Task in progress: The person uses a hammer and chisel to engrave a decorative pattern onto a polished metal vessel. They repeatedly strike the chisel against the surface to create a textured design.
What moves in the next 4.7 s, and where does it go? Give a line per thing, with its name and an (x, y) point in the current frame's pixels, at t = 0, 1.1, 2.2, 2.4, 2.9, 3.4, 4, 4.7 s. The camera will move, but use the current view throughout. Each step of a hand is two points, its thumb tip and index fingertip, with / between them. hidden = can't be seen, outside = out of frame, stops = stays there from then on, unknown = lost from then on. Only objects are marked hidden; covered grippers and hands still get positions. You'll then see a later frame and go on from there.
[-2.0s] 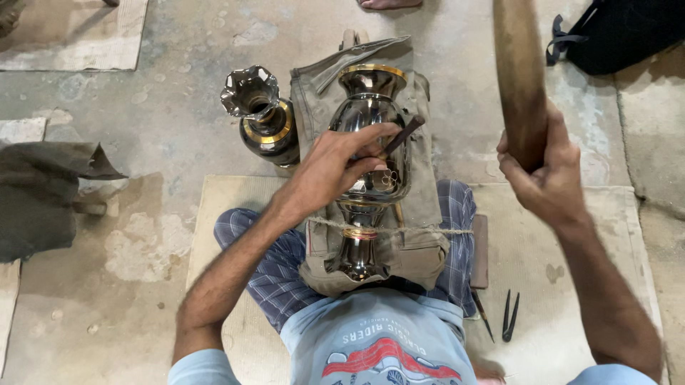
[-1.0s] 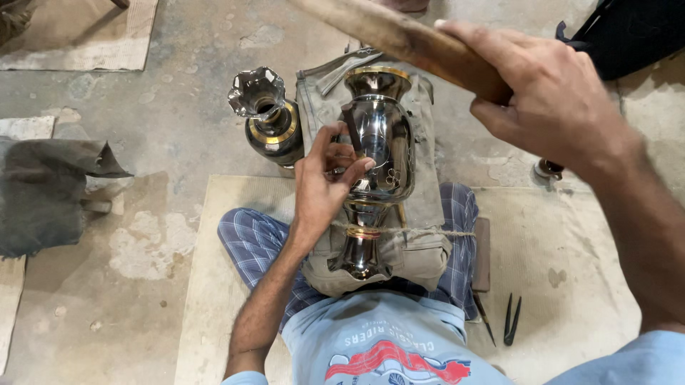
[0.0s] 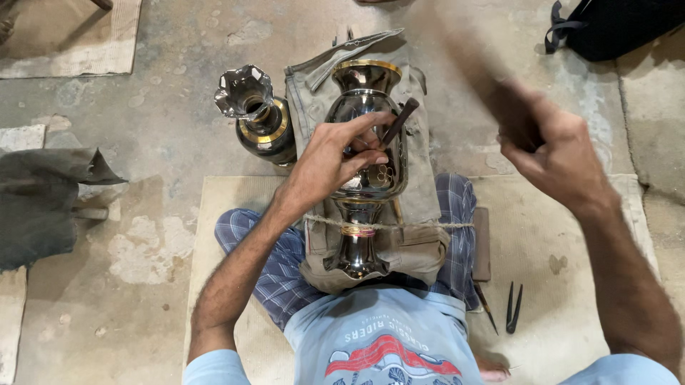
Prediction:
wooden mallet stick: (495, 88) (518, 97) (490, 151) (487, 126) (485, 115) (454, 81) (440, 79) (485, 102)
dark metal chisel: (394, 128) (405, 133) (405, 151) (408, 152) (397, 139) (371, 138) (353, 144) (348, 141)
left hand: (383, 160)/(394, 119) (388, 163)/(403, 122) (385, 172)/(409, 139) (387, 173)/(410, 137) (381, 169)/(393, 128) (373, 161)/(365, 122) (365, 165)/(343, 131) (369, 160)/(350, 123)
right hand: (504, 135)/(511, 89) (498, 153)/(507, 116) (490, 167)/(507, 145) (493, 172)/(522, 132) (504, 149)/(510, 108) (499, 123)/(483, 65) (479, 100)/(438, 57) (520, 121)/(480, 77)

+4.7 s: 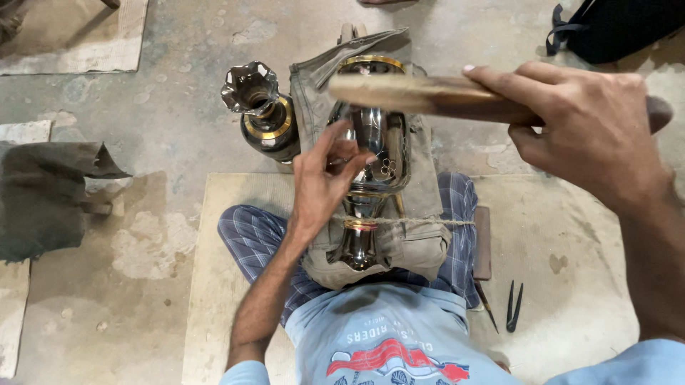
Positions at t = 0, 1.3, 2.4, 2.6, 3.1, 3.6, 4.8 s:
wooden mallet stick: (487, 102) (490, 76) (478, 107) (526, 83) (480, 120) (487, 150) (492, 78)
dark metal chisel: (351, 139) (387, 124) (402, 132) (403, 133) (407, 140) (417, 162) (371, 147)
left hand: (371, 158)/(353, 122) (382, 158)/(382, 114) (388, 162)/(397, 121) (388, 163)/(397, 122) (391, 165)/(406, 125) (391, 179)/(418, 150) (374, 169)/(364, 137)
right hand: (522, 120)/(483, 76) (511, 122)/(501, 69) (518, 140)/(512, 95) (515, 128)/(531, 88) (517, 147)/(512, 109) (508, 164)/(521, 141) (523, 120)/(517, 55)

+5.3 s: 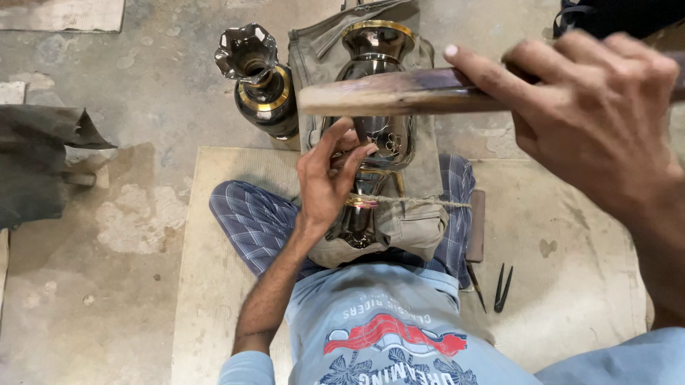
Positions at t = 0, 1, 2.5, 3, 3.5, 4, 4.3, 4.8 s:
wooden mallet stick: (476, 90) (474, 75) (493, 76) (483, 80) (491, 81) (484, 105) (513, 100) (543, 145)
dark metal chisel: (361, 133) (377, 111) (385, 112) (390, 114) (392, 124) (394, 127) (400, 133) (415, 148)
left hand: (366, 148)/(354, 118) (375, 137)/(369, 99) (383, 142)/(379, 98) (384, 145)/(384, 102) (382, 150)/(383, 109) (382, 153)/(390, 116) (383, 155)/(395, 121) (383, 160)/(411, 133)
right hand: (515, 92)/(468, 57) (522, 114)/(505, 50) (537, 109)/(513, 48) (530, 113)/(512, 58) (523, 116)/(524, 64) (527, 122)/(526, 79) (524, 130)/(530, 98) (517, 153)/(534, 128)

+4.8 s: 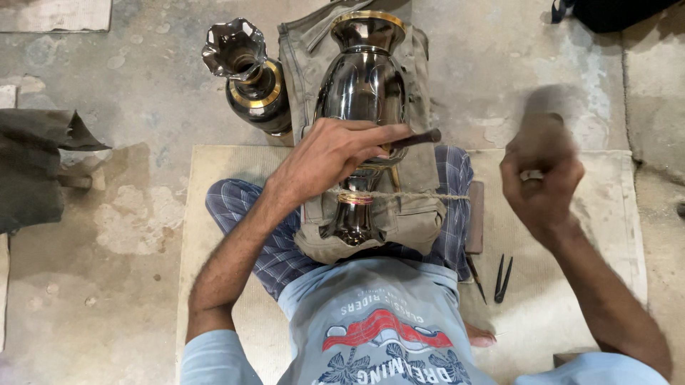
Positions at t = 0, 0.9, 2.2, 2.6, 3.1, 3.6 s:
wooden mallet stick: (542, 134) (488, 118) (483, 95) (467, 93) (488, 89) (493, 116)
dark metal chisel: (411, 140) (381, 123) (356, 130) (357, 134) (371, 131) (387, 129)
left hand: (379, 154)/(407, 125) (373, 150)/(374, 110) (365, 145)/(350, 114) (363, 148)/(350, 125) (368, 148)/(364, 122) (375, 150)/(381, 115)
right hand: (516, 142)/(532, 116) (514, 143)/(506, 106) (538, 105)/(507, 63) (522, 112)/(480, 59) (528, 114)/(514, 71) (532, 124)/(525, 87)

